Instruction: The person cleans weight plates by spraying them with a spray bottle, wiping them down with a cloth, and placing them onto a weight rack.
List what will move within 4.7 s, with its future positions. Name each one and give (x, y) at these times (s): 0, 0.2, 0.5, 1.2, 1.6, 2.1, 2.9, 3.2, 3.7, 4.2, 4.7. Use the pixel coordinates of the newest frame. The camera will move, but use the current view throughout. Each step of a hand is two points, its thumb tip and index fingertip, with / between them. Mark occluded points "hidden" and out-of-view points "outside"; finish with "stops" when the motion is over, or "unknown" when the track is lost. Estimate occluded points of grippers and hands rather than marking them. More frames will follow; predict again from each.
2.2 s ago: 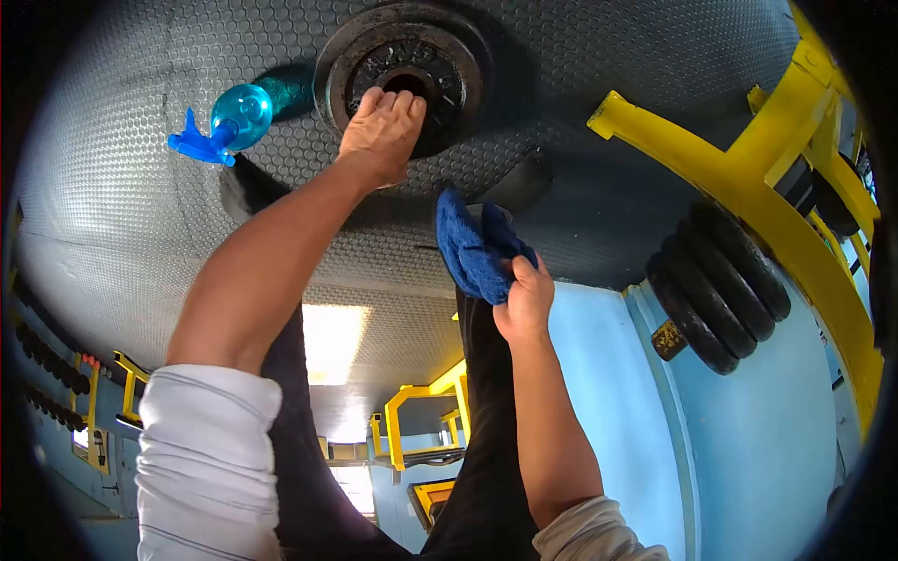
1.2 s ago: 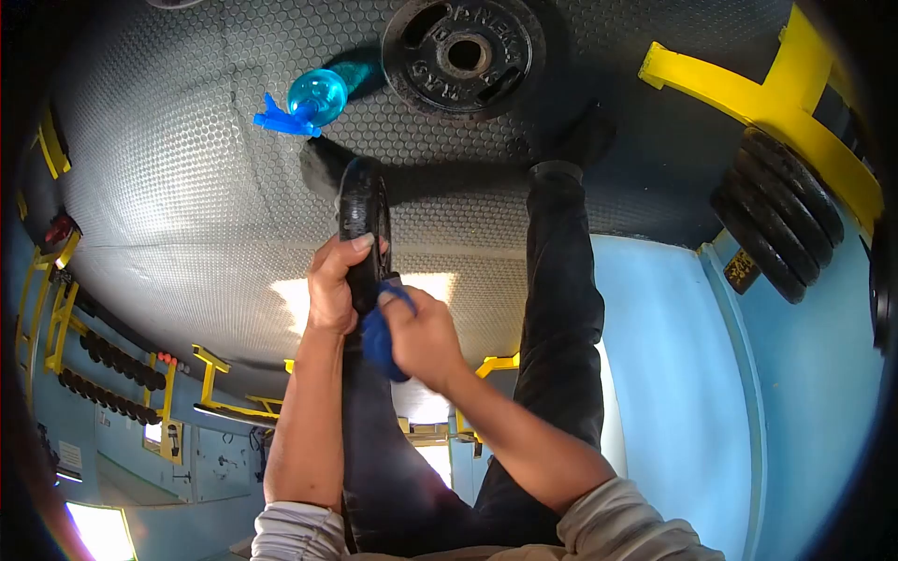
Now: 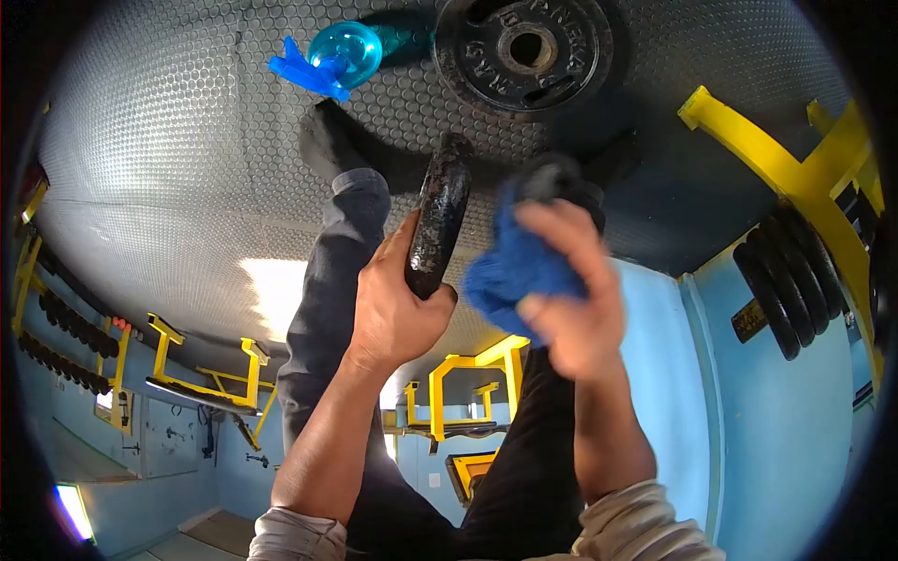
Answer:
small solid black weight plate: (439, 215) (430, 275) (424, 219) (473, 231) (516, 479) outside hidden (803, 517) hidden hidden hidden
blue and grey cloth: (525, 259) (444, 220) (488, 249) (526, 307) (595, 461) hidden hidden hidden (803, 493) (805, 510) (767, 522)
left hand: (432, 282)/(413, 217) (440, 306)/(431, 251) (453, 297)/(434, 226) (501, 296)/(482, 208) outside unknown
right hand: (541, 307)/(522, 231) (485, 266)/(422, 201) (493, 223)/(454, 221) (551, 322)/(545, 286) (633, 417)/(582, 425) outside (782, 529)/(794, 524) (790, 507)/(801, 493) unknown

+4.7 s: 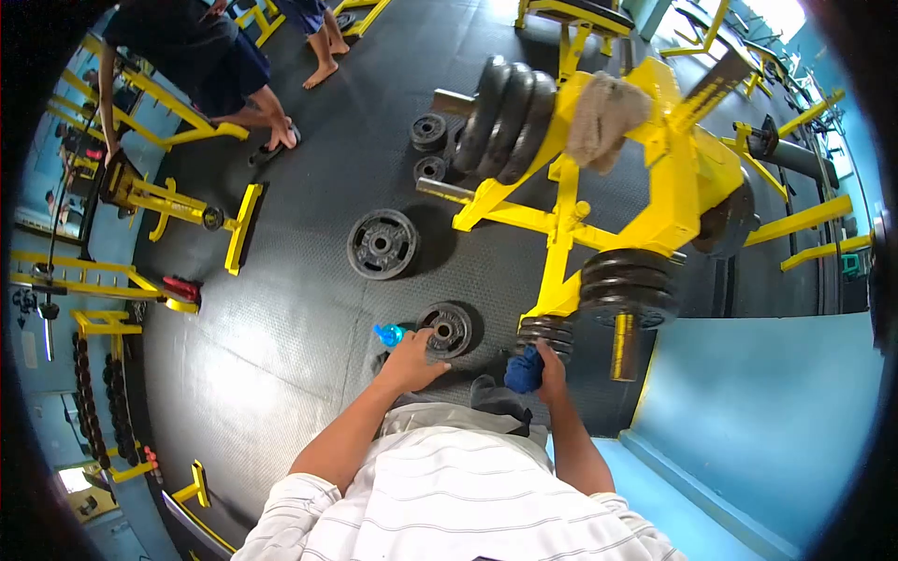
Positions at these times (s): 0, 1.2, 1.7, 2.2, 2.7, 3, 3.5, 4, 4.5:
teal spray bottle with blue trigger: (390, 335) (398, 325) (434, 371) (444, 341) (411, 339) (392, 315) stops
blue and grey cloth: (525, 370) (428, 388) (443, 388) (445, 384) (444, 385) (444, 384) (448, 346) (419, 337) (422, 349)
left hand: (446, 369)/(431, 333) (402, 327)/(388, 313) (441, 367)/(437, 363) (450, 334)/(446, 334) (404, 339)/(393, 329) (389, 318)/(372, 311) (409, 365)/(402, 356) (406, 346)/(408, 328) (401, 353)/(408, 324)
right hand: (540, 343)/(532, 343) (430, 390)/(438, 384) (444, 389)/(452, 384) (447, 385)/(453, 381) (445, 387)/(451, 382) (445, 388)/(457, 379) (449, 354)/(453, 338) (421, 353)/(421, 338) (425, 364)/(424, 351)

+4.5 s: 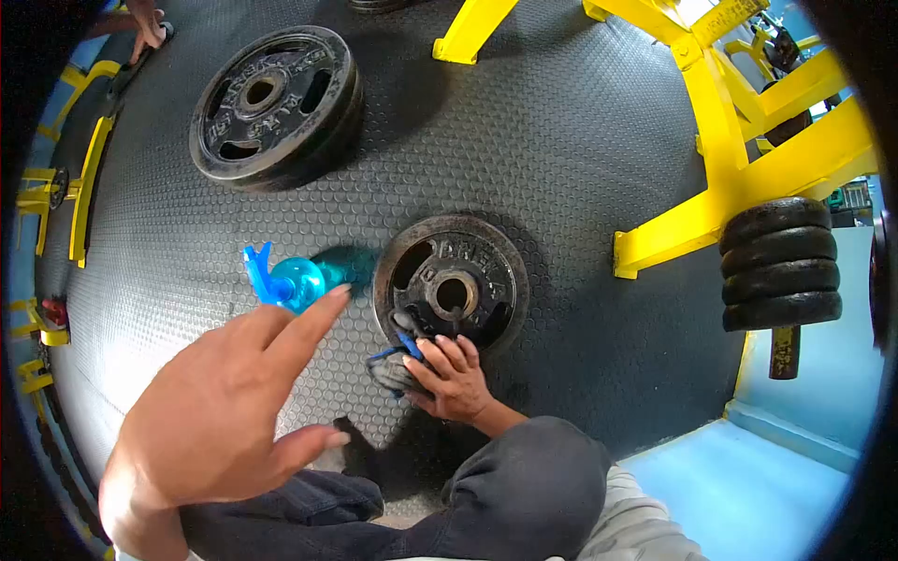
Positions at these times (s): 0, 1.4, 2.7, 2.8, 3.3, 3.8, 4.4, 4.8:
blue and grey cloth: (401, 356) (474, 237) (456, 294) (450, 313) (434, 267) (425, 357) (437, 330) (442, 328)
left hand: (330, 452)/(329, 288) (329, 394)/(311, 238) (335, 400)/(326, 255) (317, 395)/(304, 259) (314, 401)/(305, 267) (332, 409)/(325, 275) (349, 424)/(338, 303) (331, 416)/(322, 305)
right hand: (416, 395)/(410, 364) (478, 269)/(474, 253) (439, 323)/(437, 319) (459, 323)/(455, 318) (439, 297)/(438, 291) (432, 344)/(434, 342) (446, 318)/(450, 313) (455, 324)/(452, 314)

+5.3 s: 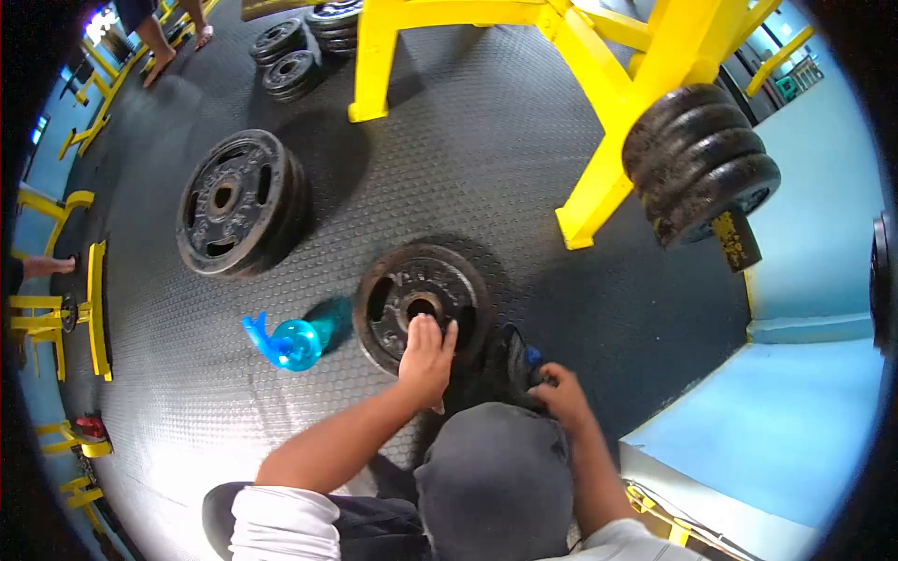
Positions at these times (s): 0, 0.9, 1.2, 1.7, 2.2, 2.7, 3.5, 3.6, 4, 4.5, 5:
medium black weight plate with grip slots: (421, 307) (433, 340) (388, 301) (358, 287) (359, 305) (368, 299) (376, 275) (395, 291) (373, 301) (374, 308) (371, 320)
blue and grey cloth: (515, 365) (486, 391) (439, 319) (336, 302) (390, 249) (407, 249) (405, 292) (386, 238) (430, 352) (323, 203) (352, 268)
left hand: (440, 389)/(450, 321) (434, 412)/(456, 330) (402, 307)/(397, 257) (304, 227)/(340, 247) (332, 249)/(336, 258) (346, 240)/(350, 251) (345, 228)/(365, 252) (324, 220)/(360, 237) (336, 248)/(353, 261) (324, 238)/(371, 236) (283, 212)/(384, 224)
right hand: (535, 392)/(536, 385) (474, 377)/(449, 374) (435, 257)/(410, 268) (353, 361)/(335, 332) (378, 289)/(373, 272) (390, 294)/(391, 267) (358, 389)/(343, 361) (339, 350)/(326, 319) (446, 373)/(443, 359) (361, 220)/(360, 241) (374, 367)/(374, 354)

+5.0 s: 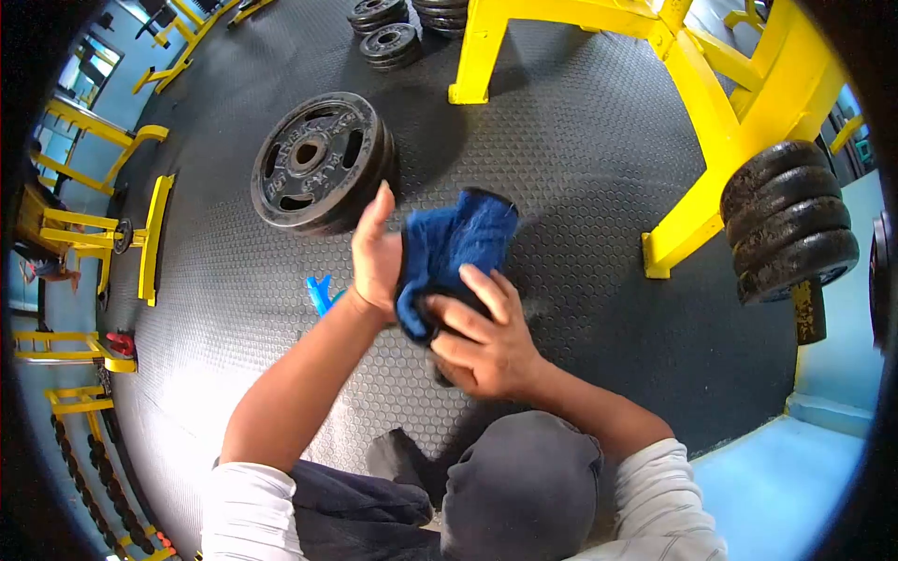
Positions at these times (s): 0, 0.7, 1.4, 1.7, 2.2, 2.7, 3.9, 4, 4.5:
medium black weight plate with grip slots: (443, 309) (514, 322) (422, 387) (427, 375) (439, 347) (469, 334) hidden hidden hidden
blue and grey cloth: (452, 259) (507, 345) (397, 286) (485, 280) (525, 313) (532, 321) (528, 347) stops
left hand: (376, 181)/(480, 215) (538, 302)/(496, 247) (391, 428)/(370, 408) (404, 398)/(377, 355) (430, 405)/(389, 344) (460, 397)/(424, 354) unknown
right hand: (438, 358)/(442, 346) (527, 357)/(532, 353) (423, 285)/(408, 296) (535, 251)/(516, 245) (498, 299)/(492, 302) (533, 380)/(539, 385) outside unknown

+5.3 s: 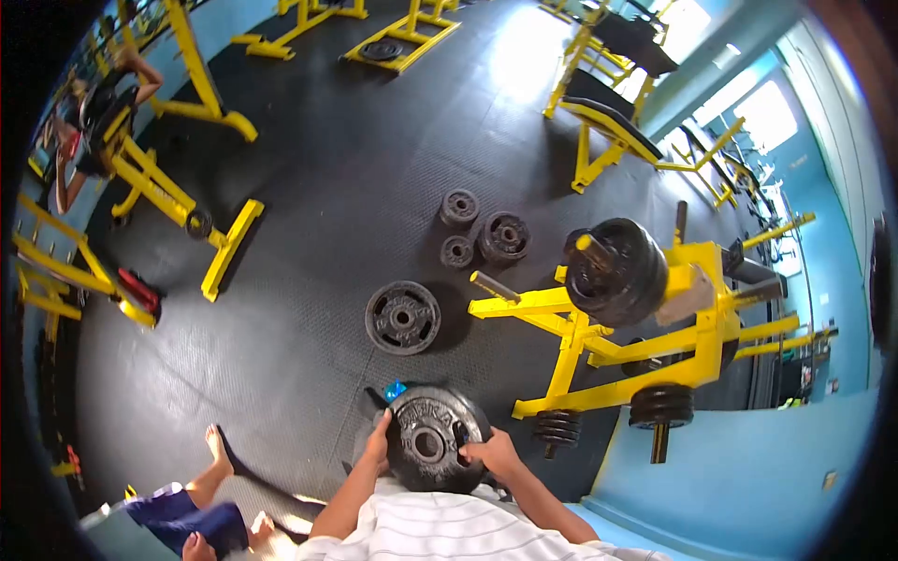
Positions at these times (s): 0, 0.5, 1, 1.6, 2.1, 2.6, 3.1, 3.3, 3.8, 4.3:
medium black weight plate with grip slots: (435, 442) (442, 387) (466, 297) (479, 292) (506, 305) stops
teal spray bottle with blue trigger: (394, 391) (394, 391) (394, 391) (394, 391) (394, 391) (394, 391) (394, 391) (394, 391) (398, 395) (400, 412)
blue and grey cloth: (456, 426) (456, 426) (456, 426) (456, 426) (456, 426) (456, 426) (456, 426) (456, 426) (458, 422) (420, 451)
left hand: (387, 412)/(408, 417) (410, 377)/(411, 398) (442, 281)/(437, 293) (455, 280)/(442, 294) (485, 312)/(480, 308) (489, 321)/(485, 326) (414, 375)/(404, 375) (399, 399)/(389, 397) (405, 404)/(385, 388) (408, 418)/(400, 412)
right hand: (462, 452)/(468, 443) (467, 359)/(469, 360) (487, 274)/(489, 274) (490, 265)/(492, 266) (506, 278)/(510, 275) (524, 292)/(532, 286) (498, 373)/(506, 367) (478, 398)/(487, 394) (455, 436)/(466, 432) (435, 450)/(439, 450)

